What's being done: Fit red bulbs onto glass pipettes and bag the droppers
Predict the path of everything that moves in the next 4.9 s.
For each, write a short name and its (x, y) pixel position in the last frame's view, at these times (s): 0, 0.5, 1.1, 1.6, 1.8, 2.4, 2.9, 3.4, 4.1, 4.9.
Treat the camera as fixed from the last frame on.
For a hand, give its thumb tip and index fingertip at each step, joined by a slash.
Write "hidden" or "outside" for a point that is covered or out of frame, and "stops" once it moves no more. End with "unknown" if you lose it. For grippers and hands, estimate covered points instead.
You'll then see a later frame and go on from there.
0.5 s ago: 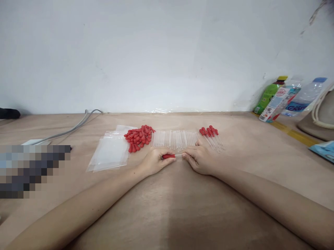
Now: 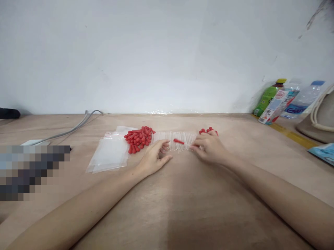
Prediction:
red rubber bulb: (178, 142) (209, 130) hidden hidden hidden hidden hidden hidden hidden hidden
clear glass pipette: (189, 145) (215, 137) hidden hidden hidden hidden hidden hidden hidden hidden
red rubber bulb: hidden hidden hidden hidden hidden hidden (166, 146) (168, 148) (170, 157) (168, 158)
clear glass pipette: hidden hidden hidden (198, 134) (195, 136) (194, 140) (181, 148) (179, 149) (180, 156) (179, 158)
left hand: (171, 156)/(171, 143) (171, 158)/(173, 150) (173, 157)/(177, 158) (171, 155)/(173, 155) (158, 142)/(157, 140) (147, 136)/(146, 135) (165, 147)/(169, 147) (170, 150)/(172, 148) (173, 158)/(176, 159) (175, 161)/(177, 159)
right hand: (193, 146)/(195, 150) (212, 135)/(216, 142) (200, 139)/(205, 145) (201, 138)/(203, 142) (200, 140)/(202, 142) (198, 143)/(201, 145) (191, 151)/(186, 148) (187, 153)/(183, 152) (187, 155)/(183, 157) (184, 157)/(184, 161)

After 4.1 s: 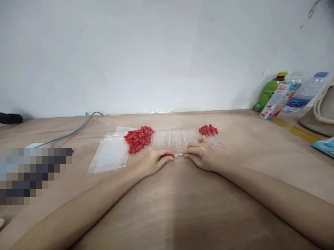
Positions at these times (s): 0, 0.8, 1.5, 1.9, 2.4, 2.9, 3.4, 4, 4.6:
red rubber bulb: (170, 156) (168, 157) (173, 150) (212, 127) hidden hidden hidden hidden hidden
clear glass pipette: (180, 155) (178, 156) (183, 151) (219, 132) hidden hidden hidden hidden hidden
red rubber bulb: hidden hidden hidden hidden hidden hidden hidden (141, 129) (152, 130)
clear glass pipette: hidden hidden hidden hidden hidden hidden (193, 136) (183, 144) (182, 146)
left hand: (172, 157)/(176, 157) (174, 159)/(177, 157) (171, 156)/(172, 144) (170, 157)/(172, 157) (170, 157)/(172, 157) (170, 157)/(173, 157) (167, 150)/(168, 149) (141, 130)/(141, 131) (153, 128)/(154, 123)
right hand: (186, 154)/(183, 156) (183, 155)/(184, 159) (188, 150)/(189, 154) (213, 130)/(216, 137) (206, 134)/(208, 137) (198, 139)/(201, 145) (196, 139)/(197, 140) (189, 148)/(187, 145) (190, 149)/(187, 147)

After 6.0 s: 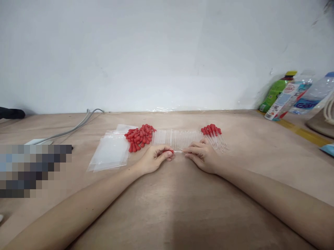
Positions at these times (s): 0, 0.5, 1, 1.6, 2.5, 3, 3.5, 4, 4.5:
red rubber bulb: (171, 151) (171, 153) (169, 156) (168, 157) (212, 128) hidden hidden hidden hidden
clear glass pipette: hidden hidden hidden hidden hidden hidden (200, 138) (196, 138) (189, 142)
left hand: (173, 153)/(176, 155) (174, 156)/(176, 159) (174, 159)/(176, 159) (175, 159)/(177, 157) (171, 157)/(174, 153) (171, 157)/(174, 155) (171, 157)/(173, 156) (152, 134)/(149, 135) (138, 132)/(134, 133)
right hand: (187, 154)/(182, 153) (187, 152)/(183, 152) (187, 154)/(185, 157) (183, 156)/(186, 162) (209, 135)/(216, 144) (203, 137)/(210, 145) (204, 139)/(207, 143) (198, 141)/(201, 143) (194, 147)/(193, 144)

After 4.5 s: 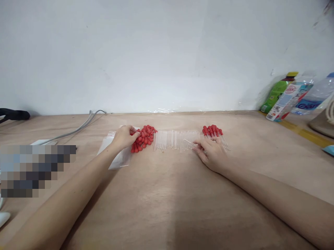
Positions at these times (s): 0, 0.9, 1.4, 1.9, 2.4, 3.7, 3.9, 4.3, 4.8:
red rubber bulb: (138, 131) (173, 149) (173, 147) (172, 150) (172, 156) (210, 125) (208, 127) hidden hidden
clear glass pipette: (190, 142) (184, 147) (183, 148) (181, 152) (183, 156) (216, 132) (215, 135) hidden hidden
left hand: (139, 133)/(136, 134) (174, 150)/(170, 149) (174, 149)/(171, 147) (175, 153)/(175, 153) (178, 160)/(178, 159) (173, 157)/(175, 149) (173, 157)/(174, 152) (173, 157)/(175, 155) (172, 154)/(173, 153)
right hand: (196, 148)/(194, 145) (193, 151)/(190, 149) (190, 153)/(187, 152) (188, 157)/(185, 156) (190, 156)/(185, 157) (214, 132)/(218, 139) (211, 134)/(218, 142) (204, 139)/(209, 146) (204, 139)/(207, 143)

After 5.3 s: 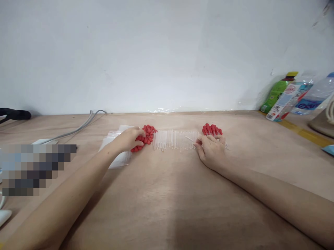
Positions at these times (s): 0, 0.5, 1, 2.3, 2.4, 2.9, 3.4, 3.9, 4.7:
red rubber bulb: hidden (138, 128) (172, 144) (173, 153) (173, 153) (172, 155) (173, 156) (192, 125) (199, 129)
clear glass pipette: (190, 140) (189, 139) (186, 143) (183, 154) (183, 153) (182, 154) (182, 155) (201, 132) (208, 140)
left hand: (142, 142)/(144, 139) (140, 131)/(142, 131) (171, 148)/(173, 145) (176, 155)/(179, 156) (176, 155)/(178, 157) (177, 157)/(178, 157) (177, 157)/(179, 157) (174, 157)/(176, 144) (175, 157)/(177, 151)
right hand: (196, 142)/(199, 145) (196, 143)/(194, 140) (193, 148)/(190, 147) (189, 153)/(185, 154) (190, 153)/(186, 154) (188, 153)/(186, 157) (186, 154)/(189, 161) (204, 135)/(204, 139) (209, 132)/(211, 131)

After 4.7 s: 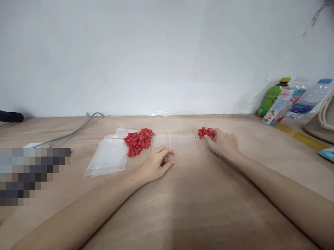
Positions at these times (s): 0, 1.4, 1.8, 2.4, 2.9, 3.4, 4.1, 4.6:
red rubber bulb: hidden (153, 133) (154, 131) (154, 130) (166, 155) (167, 157) (169, 163) (170, 163)
clear glass pipette: hidden (188, 147) (186, 148) (185, 151) (179, 154) (178, 158) (179, 163) (179, 162)
left hand: (173, 162)/(176, 155) (151, 131)/(155, 132) (151, 133)/(155, 134) (154, 134)/(157, 124) (169, 159)/(164, 155) (172, 160)/(168, 154) (173, 165)/(174, 165) (174, 166)/(175, 164)
right hand: (207, 136)/(209, 134) (194, 152)/(190, 147) (193, 152)/(189, 151) (192, 154)/(190, 153) (188, 159)/(185, 158) (186, 164)/(183, 164) (187, 162)/(183, 165) (184, 162)/(186, 168)

